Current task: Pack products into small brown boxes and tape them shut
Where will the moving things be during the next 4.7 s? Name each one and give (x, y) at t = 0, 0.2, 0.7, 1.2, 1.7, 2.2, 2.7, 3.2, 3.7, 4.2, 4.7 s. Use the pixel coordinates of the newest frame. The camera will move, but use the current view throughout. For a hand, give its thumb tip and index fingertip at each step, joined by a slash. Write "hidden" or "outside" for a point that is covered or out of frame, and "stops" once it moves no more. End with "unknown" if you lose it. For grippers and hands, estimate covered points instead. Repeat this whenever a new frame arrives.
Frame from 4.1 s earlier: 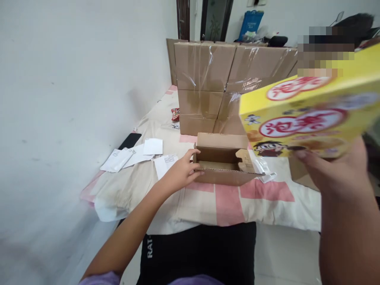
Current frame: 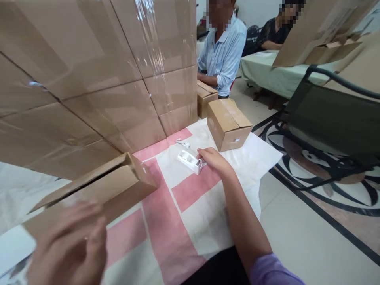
white tape dispenser: (190, 162) (192, 162) (190, 163) (184, 159) stops
right hand: (197, 150)/(196, 160) (196, 150)/(195, 161) (197, 148)/(194, 161) (189, 158)/(191, 161) (189, 156)/(189, 161) (192, 159)/(196, 165) (196, 161)/(199, 168) stops

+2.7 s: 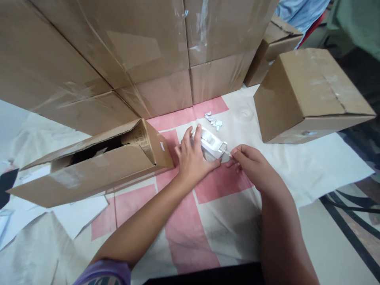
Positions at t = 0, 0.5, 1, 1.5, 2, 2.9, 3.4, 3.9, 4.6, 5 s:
long narrow brown cardboard box: (100, 165) (100, 165) (100, 165) (100, 165) (100, 165) (100, 165) (100, 165) (100, 165) (101, 160) (105, 156)
strip of clear tape: (228, 155) (230, 156) (229, 157) (230, 155) (230, 156) (232, 154) (214, 153) (149, 154) (8, 154) (40, 145)
left hand: (219, 158)/(199, 125) (220, 158)/(202, 126) (226, 164)/(228, 148) (222, 161)/(228, 150) (221, 162)/(229, 149) (224, 164)/(226, 159) (222, 152)/(217, 142) unknown

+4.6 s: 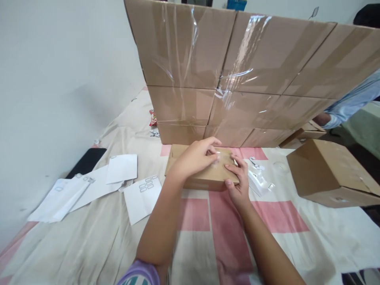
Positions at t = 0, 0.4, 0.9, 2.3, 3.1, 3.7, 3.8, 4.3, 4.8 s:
long narrow brown cardboard box: (203, 168) (203, 166) (203, 167) (201, 167) (193, 167) stops
strip of clear tape: (217, 156) (215, 155) (214, 157) (196, 162) stops
small white label sticker: hidden hidden hidden (268, 171) (293, 174) (290, 183) (291, 184) (267, 176) (257, 163)
white sticker backing paper: hidden hidden hidden hidden (298, 171) (303, 183) (304, 185) (331, 169) (271, 170)
left hand: (218, 156)/(223, 147) (217, 159)/(221, 149) (215, 154)/(207, 151) (219, 154)/(210, 153) (277, 180)/(271, 177) (284, 183)/(275, 190) (284, 183)/(275, 190) (267, 174)/(259, 185) (257, 161)/(249, 172)
right hand: (225, 178)/(224, 167) (226, 178)/(224, 167) (226, 177)/(224, 166) (266, 172)/(266, 170) (297, 175)/(297, 167) (305, 183)/(298, 189) (305, 183)/(298, 193) (320, 169)/(315, 174) (271, 170)/(272, 172)

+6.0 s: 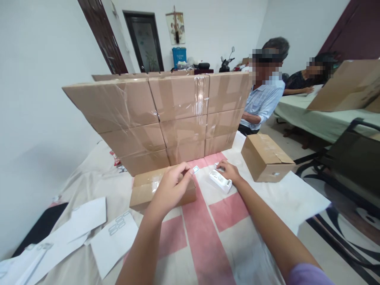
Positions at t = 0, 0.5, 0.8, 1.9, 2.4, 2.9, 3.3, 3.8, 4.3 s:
small white label sticker: (195, 169) (203, 181) (211, 177) (196, 186) (186, 190) (186, 191) (187, 190) (187, 189) hidden
left hand: (193, 168)/(191, 179) (204, 180)/(199, 188) (209, 178)/(211, 186) (179, 170)/(178, 172) (181, 170)/(178, 173) (182, 170)/(179, 174) stops
right hand: (216, 171)/(216, 170) (232, 158)/(227, 162) (213, 174)/(213, 175) (197, 185)/(196, 188) (189, 190)/(189, 192) (187, 192)/(187, 191) (189, 191)/(189, 190) (189, 190)/(188, 191) (183, 205)/(189, 168)

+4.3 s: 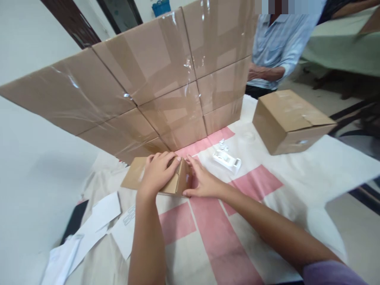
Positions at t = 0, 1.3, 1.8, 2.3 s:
long narrow brown cardboard box: (160, 176) (299, 141) (286, 122) hidden
right hand: (184, 195)/(186, 154) (295, 179)/outside (291, 145)/(354, 118) unknown

